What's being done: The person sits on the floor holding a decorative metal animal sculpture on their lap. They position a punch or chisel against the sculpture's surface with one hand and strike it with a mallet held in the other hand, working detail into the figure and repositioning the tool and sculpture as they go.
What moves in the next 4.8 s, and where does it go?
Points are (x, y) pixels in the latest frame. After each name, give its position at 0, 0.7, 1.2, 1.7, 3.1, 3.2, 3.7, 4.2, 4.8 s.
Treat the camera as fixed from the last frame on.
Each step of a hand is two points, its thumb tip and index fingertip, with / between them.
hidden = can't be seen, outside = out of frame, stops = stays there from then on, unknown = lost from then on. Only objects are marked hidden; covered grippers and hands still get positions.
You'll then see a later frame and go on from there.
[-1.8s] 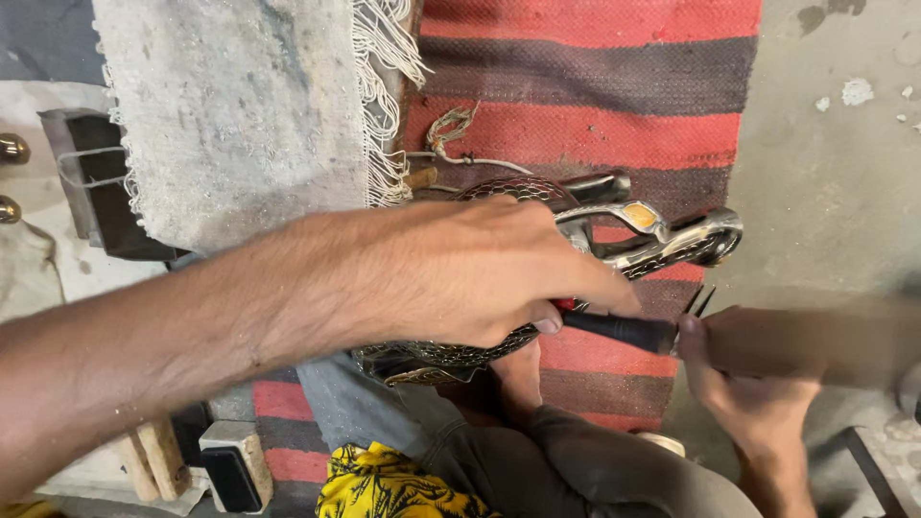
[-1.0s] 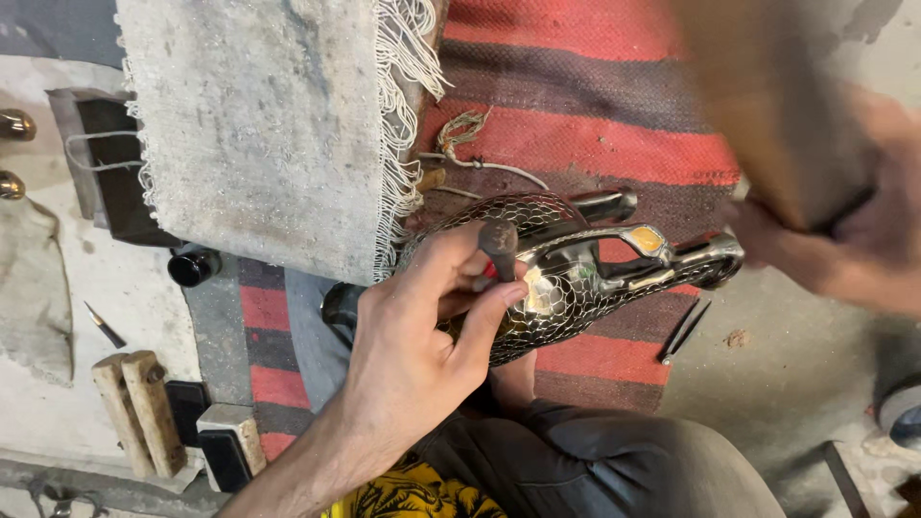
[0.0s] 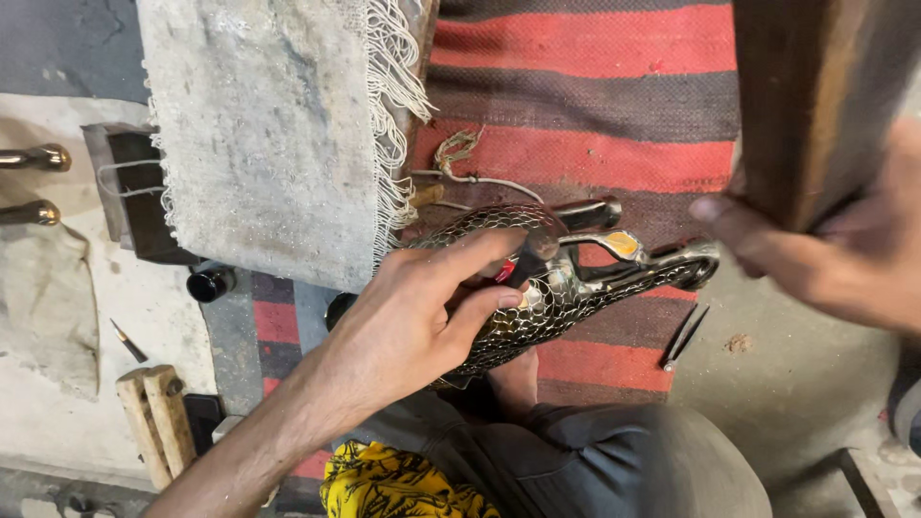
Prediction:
dark wooden mallet stick: (813, 86) (619, 109) (555, 206) (801, 228) (522, 198) (512, 185) (503, 92) (490, 142) (581, 145)
dark metal punch with red band: (524, 260) (513, 268) (499, 280) (571, 288) (458, 268) (444, 261) (443, 243) (471, 228) (508, 242)
left hand: (513, 293)/(522, 243) (500, 303)/(503, 251) (492, 316)/(486, 265) (526, 308)/(592, 276) (472, 299)/(463, 260) (461, 287)/(451, 242) (461, 279)/(440, 228) (480, 265)/(474, 215) (493, 292)/(505, 245)
right hand: (693, 221)/(724, 217) (671, 230)/(712, 203) (691, 251)/(694, 211) (660, 311)/(671, 308) (666, 234)/(663, 166) (666, 232)/(647, 168) (674, 163)/(658, 92) (652, 187)/(615, 119) (682, 229)/(703, 183)

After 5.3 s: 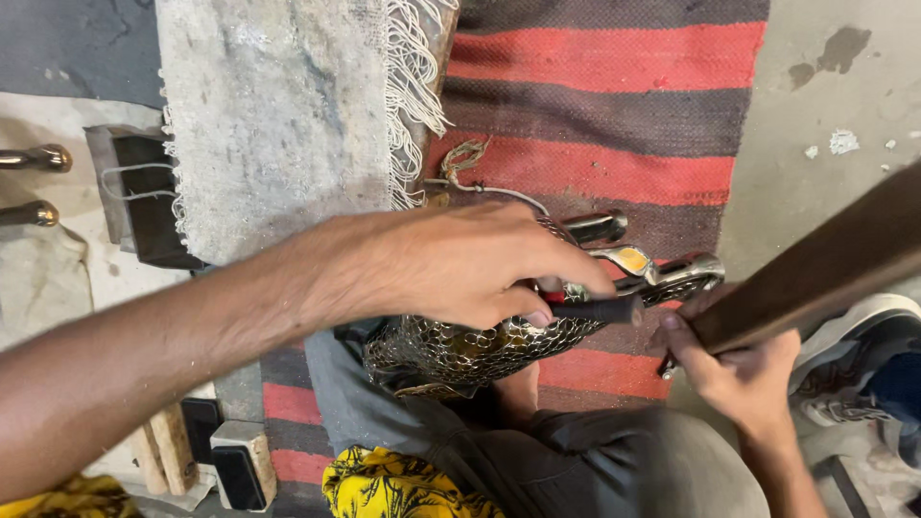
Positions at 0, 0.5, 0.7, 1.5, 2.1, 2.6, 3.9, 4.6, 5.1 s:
dark wooden mallet stick: (820, 266) (715, 353) (705, 304) (542, 193) (380, 146) (429, 291) (737, 479) (679, 326) (720, 192)
dark metal punch with red band: (587, 308) (583, 330) (577, 320) (511, 272) (455, 280) (457, 311) (547, 388) (538, 347) (496, 303)
left hand: (548, 333)/(617, 299) (540, 338)/(612, 321) (532, 324)/(598, 303) (500, 309)/(512, 258) (480, 314)/(460, 274) (477, 330)/(449, 295) (493, 377)/(576, 385) (493, 347)/(558, 332) (483, 335)/(508, 288)
right hand: (672, 318)/(689, 314) (671, 334)/(699, 335) (677, 320)/(713, 313) (678, 243)/(677, 188) (612, 232)/(576, 164) (568, 306)/(474, 198) (640, 365)/(669, 378) (654, 349)/(674, 363) (672, 287)/(704, 287)

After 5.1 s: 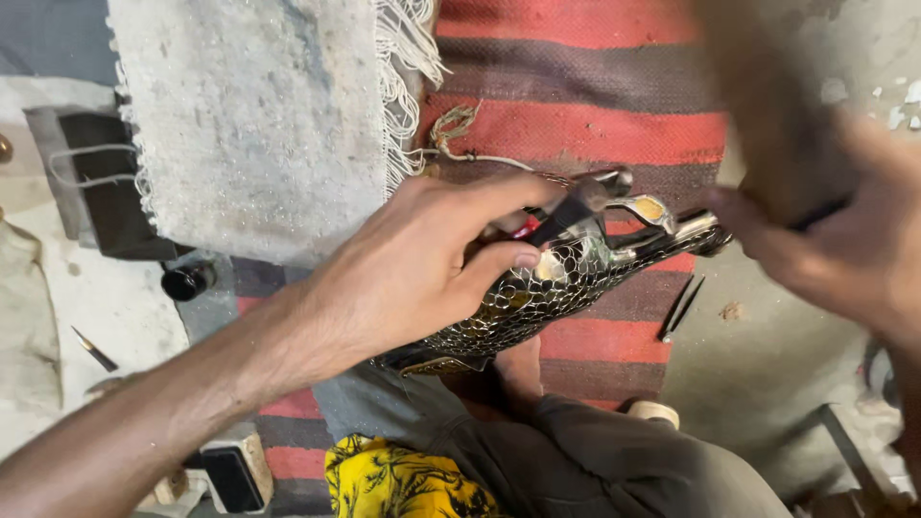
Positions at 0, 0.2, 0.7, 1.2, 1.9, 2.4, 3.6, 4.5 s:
dark wooden mallet stick: (770, 101) (638, 81) (453, 45) (506, 140) (831, 253) (822, 329) (725, 247) (453, 87)
dark metal punch with red band: (555, 220) (529, 208) (473, 208) (450, 231) (608, 274) (607, 291) (592, 274) (451, 227)
left hand: (541, 257)/(568, 202) (510, 253)/(529, 192) (488, 252)/(471, 202) (482, 260)/(457, 227) (557, 279)/(636, 252) (530, 268)/(633, 279) (503, 270)/(612, 260) (474, 264)/(450, 219)
right hand: (714, 211)/(748, 208) (702, 180)/(728, 161) (635, 141)/(620, 83) (683, 158)/(653, 101) (718, 286)/(737, 291) (691, 314)/(724, 300) (713, 278)/(764, 291) (637, 148)/(605, 88)

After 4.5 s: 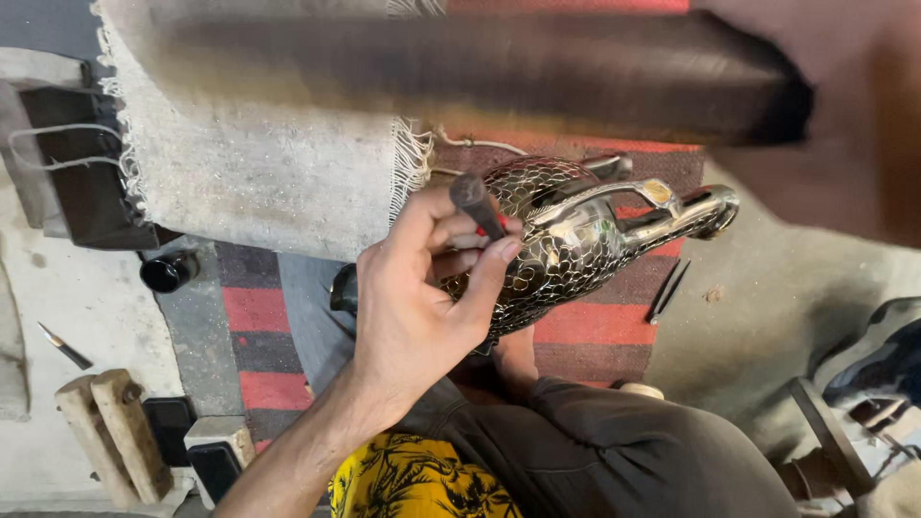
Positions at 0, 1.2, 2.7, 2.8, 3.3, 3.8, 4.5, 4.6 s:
dark wooden mallet stick: (489, 72) (832, 288) (855, 306) (767, 296) (649, 185) (581, 108) (562, 49) (480, 191)
dark metal punch with red band: (482, 213) (621, 266) (605, 272) (602, 280) (571, 258) (521, 223) (455, 238) (464, 251)
left hand: (505, 249)/(481, 205) (558, 269)/(659, 248) (556, 284)/(629, 248) (562, 293)/(632, 255) (555, 274)/(600, 230) (501, 263)/(519, 207) (479, 270)/(456, 229) (477, 266)/(461, 232)
right hand: (670, 137)/(644, 77) (711, 297)/(739, 305) (761, 284)/(815, 280) (713, 281)/(761, 277) (727, 239)/(768, 242) (720, 194)/(756, 145) (653, 170)/(666, 129) (657, 169)/(671, 139)

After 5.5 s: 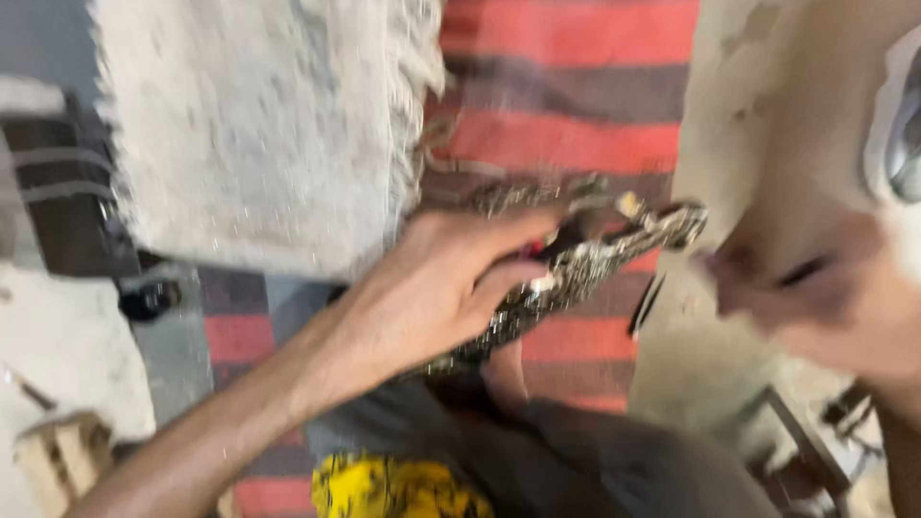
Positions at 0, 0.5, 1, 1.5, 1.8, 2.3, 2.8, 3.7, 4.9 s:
dark wooden mallet stick: (806, 144) (780, 243) (692, 427) (727, 300) (830, 205) (821, 91) (588, 144) (780, 160) (671, 66)
dark metal punch with red band: (558, 240) (591, 282) (588, 339) (624, 347) (524, 227) (527, 235) (509, 243) (586, 232) (544, 212)
left hand: (541, 272)/(566, 215) (534, 276)/(601, 266) (511, 298)/(591, 329) (524, 307)/(604, 329) (525, 263)/(538, 196) (518, 272)/(528, 217) (509, 276)/(499, 225) (559, 258)/(622, 208) (530, 246)/(546, 193)
right hand: (716, 261)/(755, 262) (682, 298)/(712, 288) (672, 306)/(684, 319) (663, 299)/(682, 304) (699, 274)/(726, 268) (705, 195)/(728, 201) (693, 202)/(682, 146) (690, 244)/(705, 253) (675, 212)/(691, 179)

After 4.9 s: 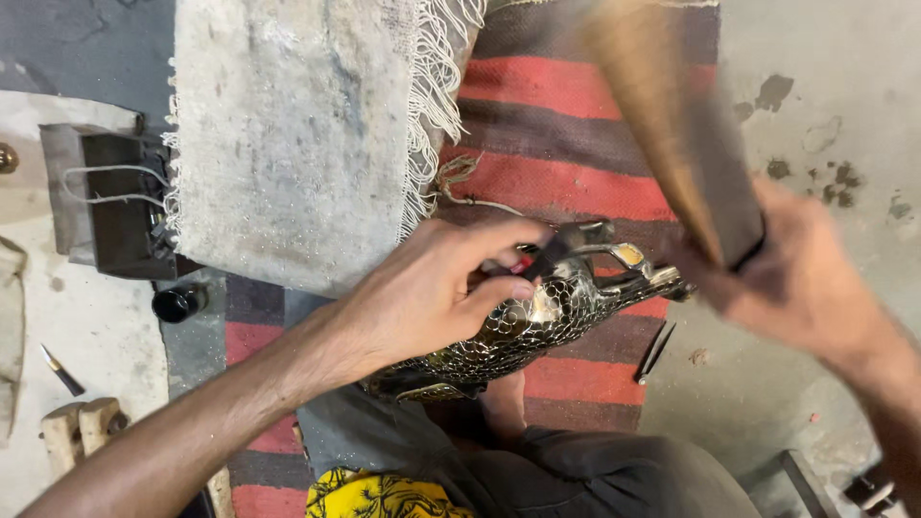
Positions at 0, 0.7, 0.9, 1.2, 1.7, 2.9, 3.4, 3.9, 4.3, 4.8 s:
dark wooden mallet stick: (676, 129) (651, 308) (821, 290) (748, 288) (818, 326) (558, 205) (405, 168) (452, 105) (732, 97) (663, 133)
dark metal punch with red band: (544, 258) (559, 312) (575, 284) (586, 303) (577, 309) (502, 268) (446, 262) (468, 258) (488, 254) (516, 273)
left hand: (528, 289)/(547, 240) (531, 329)/(576, 299) (543, 314)/(600, 261) (543, 307)/(608, 280) (545, 323)/(608, 294) (491, 295)/(498, 246) (471, 293)/(452, 258) (485, 297)/(477, 235) (489, 299)/(485, 235) (504, 312)/(521, 243)
right hand: (677, 267)/(694, 236) (665, 325)/(695, 318) (668, 323)/(682, 336) (675, 318)/(683, 323) (664, 317)/(677, 333) (684, 239)/(699, 189) (597, 201)/(580, 142) (643, 208)/(615, 147) (665, 184)/(688, 150) (677, 268)/(712, 231)

